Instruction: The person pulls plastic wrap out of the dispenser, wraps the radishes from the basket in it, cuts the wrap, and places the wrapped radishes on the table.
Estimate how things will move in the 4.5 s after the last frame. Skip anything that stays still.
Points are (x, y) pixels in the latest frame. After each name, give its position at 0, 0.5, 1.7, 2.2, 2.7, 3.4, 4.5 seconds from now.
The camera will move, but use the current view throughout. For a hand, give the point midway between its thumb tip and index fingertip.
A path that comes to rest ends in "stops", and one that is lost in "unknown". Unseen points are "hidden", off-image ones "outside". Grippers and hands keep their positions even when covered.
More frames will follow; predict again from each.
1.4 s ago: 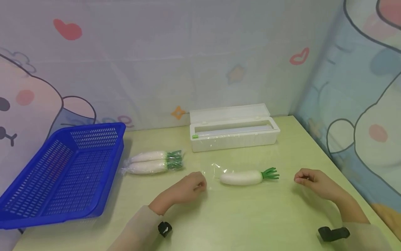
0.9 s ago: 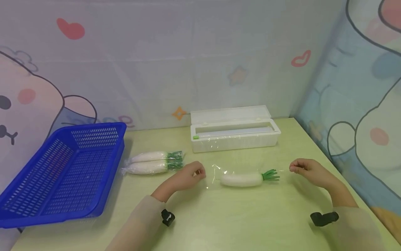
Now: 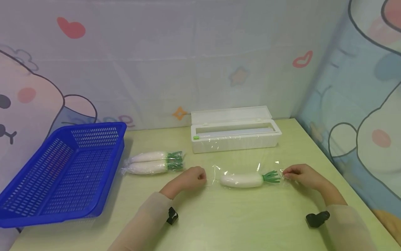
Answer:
white radish with green leaves: (247, 181) (247, 181) (246, 174) (244, 169) (243, 165) (241, 160) (239, 157)
clear plastic wrap sheet: (246, 174) (245, 173) (244, 167) (243, 163) (241, 159) (240, 156) (238, 154)
left hand: (202, 177) (215, 168) (228, 175) (227, 169) (225, 166) (223, 159) (221, 156)
right hand: (278, 171) (284, 158) (254, 171) (251, 166) (248, 163) (247, 157) (246, 153)

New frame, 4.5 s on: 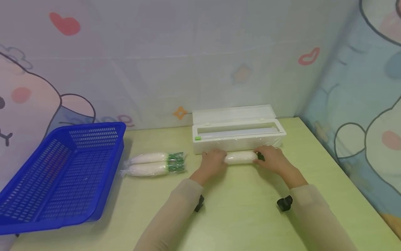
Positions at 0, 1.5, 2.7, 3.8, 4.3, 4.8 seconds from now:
green sliding cutter: (198, 138) (198, 138) (284, 132) stops
left hand: (223, 157) (201, 137) (200, 137) (203, 141) stops
right hand: (249, 154) (196, 137) (278, 130) (274, 132) stops

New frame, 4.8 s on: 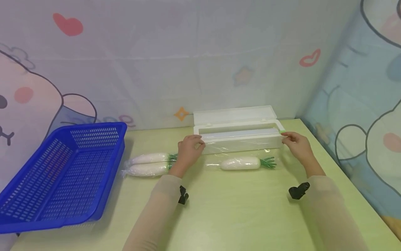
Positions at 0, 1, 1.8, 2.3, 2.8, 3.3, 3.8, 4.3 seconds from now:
clear plastic wrap sheet: (243, 155) (245, 162) (246, 169) (245, 168) (244, 168) (246, 168) (246, 168) hidden
left hand: (204, 144) (206, 160) (206, 170) (206, 170) (206, 167) (216, 164) (214, 167) unknown
right hand: (276, 135) (282, 153) (279, 166) (276, 169) (281, 164) (275, 158) (270, 164) unknown

